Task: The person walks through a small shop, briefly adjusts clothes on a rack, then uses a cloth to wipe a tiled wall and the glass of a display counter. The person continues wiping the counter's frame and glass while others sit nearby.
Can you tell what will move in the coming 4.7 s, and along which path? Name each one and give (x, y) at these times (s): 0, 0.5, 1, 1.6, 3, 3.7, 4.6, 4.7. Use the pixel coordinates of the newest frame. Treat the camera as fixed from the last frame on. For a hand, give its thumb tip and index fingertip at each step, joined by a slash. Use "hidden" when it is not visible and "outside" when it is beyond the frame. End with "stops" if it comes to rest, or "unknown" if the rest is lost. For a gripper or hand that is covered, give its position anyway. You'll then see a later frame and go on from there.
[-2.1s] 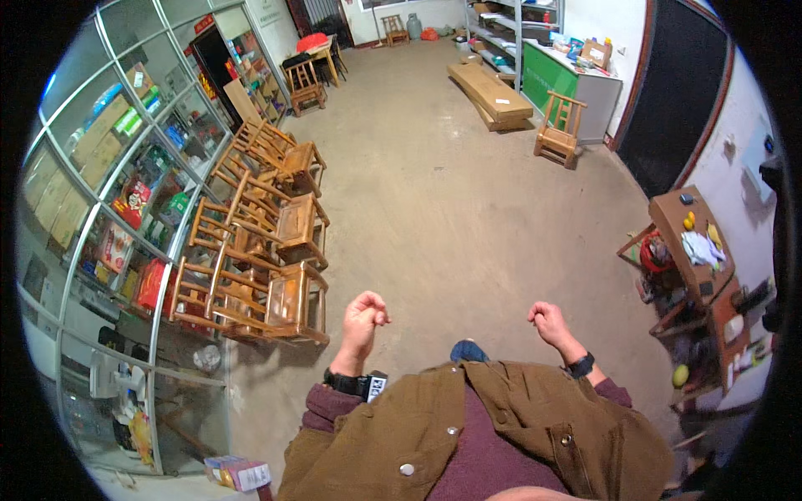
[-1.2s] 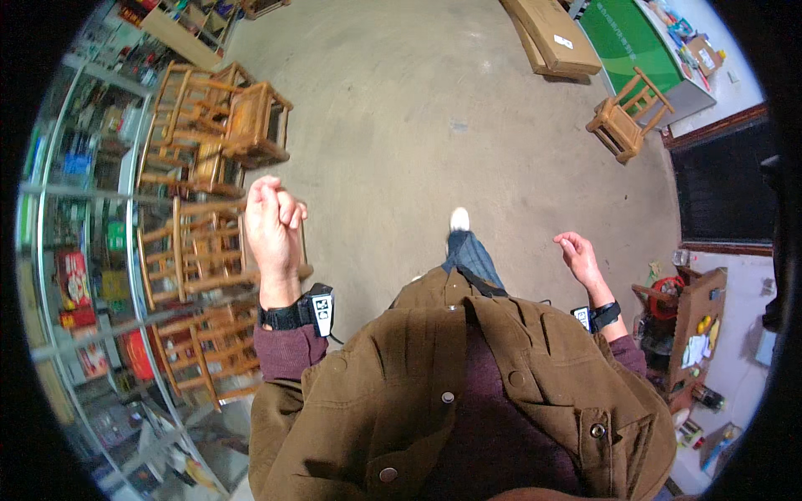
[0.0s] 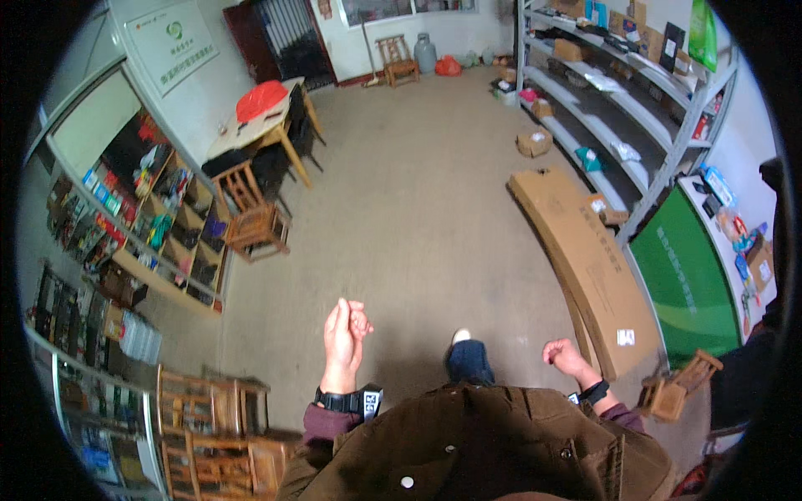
left hand: (338, 297)/(359, 305) (279, 195)/(291, 197) (328, 90)/(333, 92) (305, 80)/(308, 81) (289, 50)/(291, 52) (272, 56)/(276, 57) (277, 55)/(279, 57) (280, 55)/(281, 57)
right hand: (552, 356)/(544, 362) (436, 168)/(434, 172) (427, 118)/(429, 121) (379, 77)/(378, 80) (330, 48)/(330, 50) (293, 47)/(291, 46) stops

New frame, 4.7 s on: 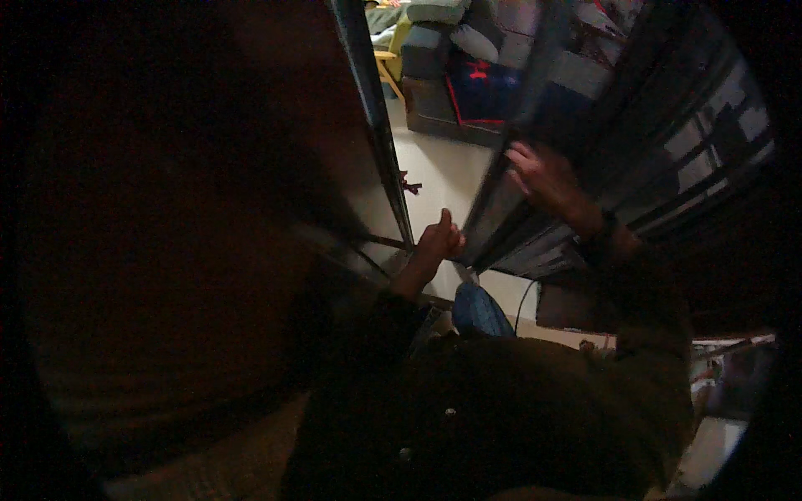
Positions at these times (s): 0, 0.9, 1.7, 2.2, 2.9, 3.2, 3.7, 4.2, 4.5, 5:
left hand: (443, 207)/(446, 244) (405, 45)/(404, 51) (266, 41)/(271, 42) (223, 52)/(224, 54) (203, 20)/(207, 23) (185, 24)/(190, 24) (184, 25)/(188, 24) (193, 11)/(198, 12) (186, 17)/(191, 17) (176, 25)/(181, 24)
right hand: (514, 172)/(514, 160) (557, 183)/(559, 193) (392, 26)/(394, 30) (306, 17)/(310, 19) (275, 10)/(276, 12) (252, 7)/(253, 8) (242, 2)/(242, 4) outside (223, 2)/(222, 4) (194, 8)/(194, 10)

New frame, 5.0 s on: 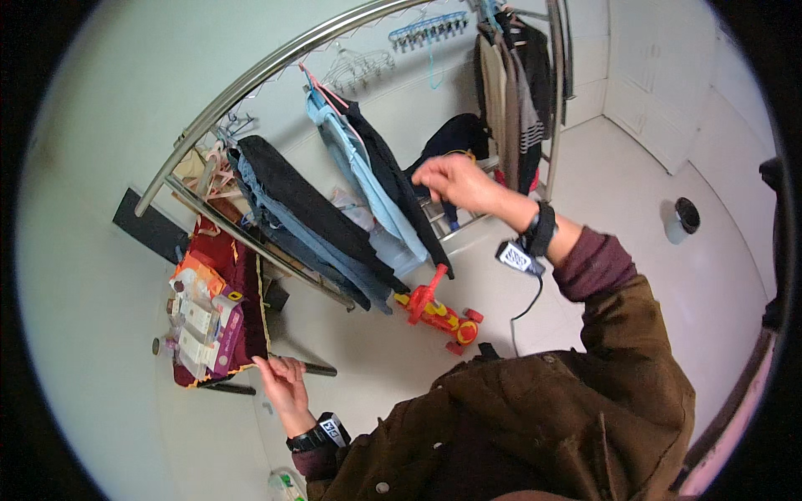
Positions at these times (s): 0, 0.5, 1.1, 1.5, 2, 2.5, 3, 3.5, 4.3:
light blue shirt on blue hanger: (360, 179) (360, 179) (360, 179) (361, 173) (367, 163) (360, 153) stops
light blue shirt on pink hanger: (376, 185) (376, 185) (360, 182) (376, 183) hidden hidden hidden hidden hidden
black top on pink hanger: (391, 173) (382, 169) (385, 167) (373, 138) (413, 160) (351, 274) hidden hidden hidden
black denim jacket: (311, 200) (311, 200) (311, 200) (311, 200) (311, 200) (319, 198) (331, 181) (289, 130) (276, 186)
blue denim jacket: (305, 229) (305, 229) (305, 229) (305, 229) (305, 229) (305, 229) (297, 189) (301, 186) (270, 213)
dark gray-blue denim jacket: (294, 244) (294, 244) (294, 244) (294, 244) (294, 244) (294, 244) (294, 244) (275, 215) (267, 233)
left hand: (250, 360)/(279, 376) (296, 429)/(326, 417) (347, 432)/(377, 413) (351, 426)/(382, 408) (337, 401)/(366, 391) (260, 402)/(284, 405) (255, 236)/(260, 246) (259, 208)/(249, 203) (262, 192)/(256, 185)
right hand: (422, 180)/(418, 186) (328, 102)/(334, 105) (327, 102)/(331, 107) (329, 101)/(332, 104) (314, 101)/(310, 98) (277, 171)/(276, 155) (287, 153)/(297, 149) (305, 145)/(312, 139) (276, 174)/(287, 173)

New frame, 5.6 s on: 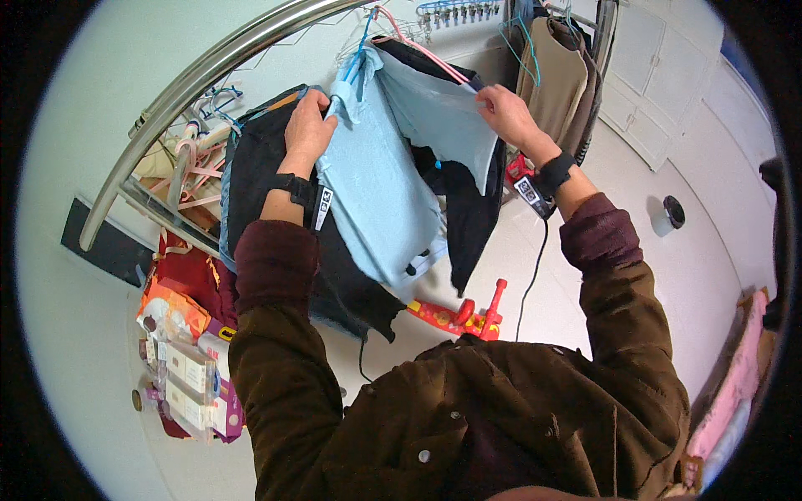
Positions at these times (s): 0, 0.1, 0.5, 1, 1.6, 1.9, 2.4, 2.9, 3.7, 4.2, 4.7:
light blue shirt on blue hanger: (373, 182) (370, 183) (386, 192) (389, 184) (432, 207) (432, 207) (432, 207) (432, 207) hidden hidden hidden
light blue shirt on pink hanger: (441, 115) (439, 116) (411, 186) (414, 187) hidden hidden hidden hidden hidden hidden hidden
black top on pink hanger: (466, 219) (470, 216) (440, 150) (425, 141) (440, 179) (440, 179) (440, 179) hidden hidden hidden hidden
left hand: (332, 118)/(324, 106) (332, 117)/(331, 102) (395, 136)/(400, 131) (373, 149)/(396, 128) (433, 393)/(439, 391) (483, 432)/(485, 434) outside outside unknown
right hand: (480, 109)/(480, 103) (477, 108)/(475, 104) (471, 124)/(462, 121) (473, 174)/(463, 166) (566, 290)/(556, 284) (567, 342)/(557, 341) (566, 478)/(554, 474) outside unknown

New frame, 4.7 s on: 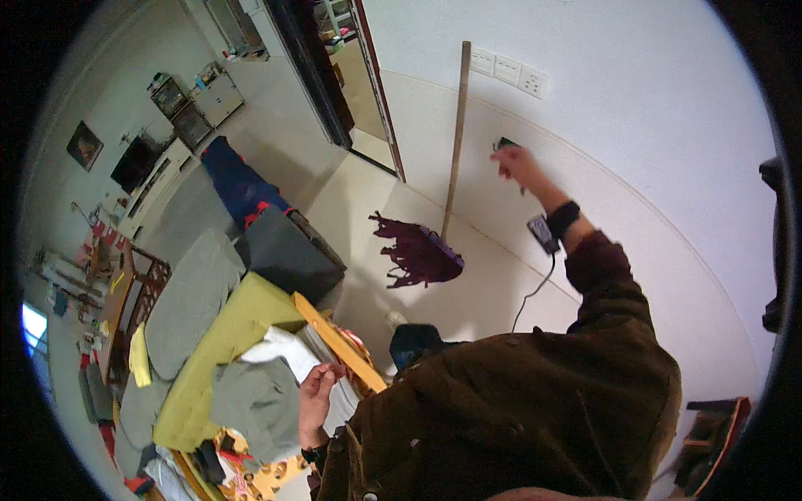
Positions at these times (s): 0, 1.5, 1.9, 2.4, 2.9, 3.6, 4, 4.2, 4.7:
black barred metal gate: (307, 69) (307, 69) (266, 26) (243, 57) (282, 70) hidden hidden hidden hidden
left hand: (329, 372)/(334, 366) (331, 83)/(329, 85) (324, 85)/(322, 86) (322, 94)/(320, 96) (354, 78)/(353, 81) (341, 62)/(339, 65) (360, 33)/(358, 35) (358, 43)/(356, 45) (384, 25)/(382, 27)
right hand: (496, 153)/(494, 161) (374, 109)/(380, 115) (357, 104)/(360, 111) (363, 68)/(365, 73) (390, 48)/(393, 52) (393, 35)/(396, 38) (407, 25)/(408, 28) (409, 20)/(411, 23) (437, 24)/(437, 25)

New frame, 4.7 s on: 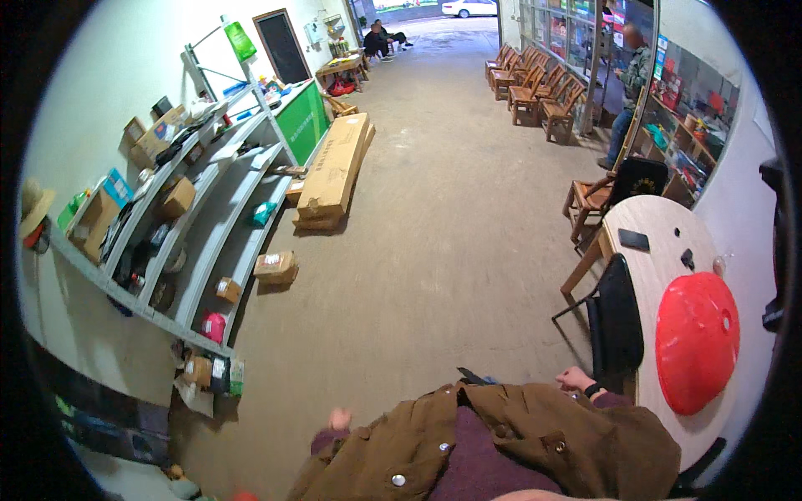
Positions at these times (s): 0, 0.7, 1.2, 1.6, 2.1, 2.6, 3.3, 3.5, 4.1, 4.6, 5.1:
left hand: (352, 407)/(348, 413) (372, 278)/(368, 288) (401, 149)/(397, 156) (394, 138)/(392, 143) (386, 119)/(385, 124) (388, 86)/(387, 90) (387, 76)/(384, 80) (398, 60)/(395, 65) (404, 64)/(402, 65) (434, 45)/(431, 48) (435, 47)/(431, 49)
right hand: (555, 379)/(560, 385) (517, 209)/(519, 215) (503, 158)/(505, 163) (493, 128)/(495, 131) (462, 99)/(465, 101) (459, 88)/(461, 90) (445, 66)/(446, 67) (448, 65)/(448, 67) (465, 57)/(465, 59) (466, 49)/(467, 51) (481, 50)/(483, 51)

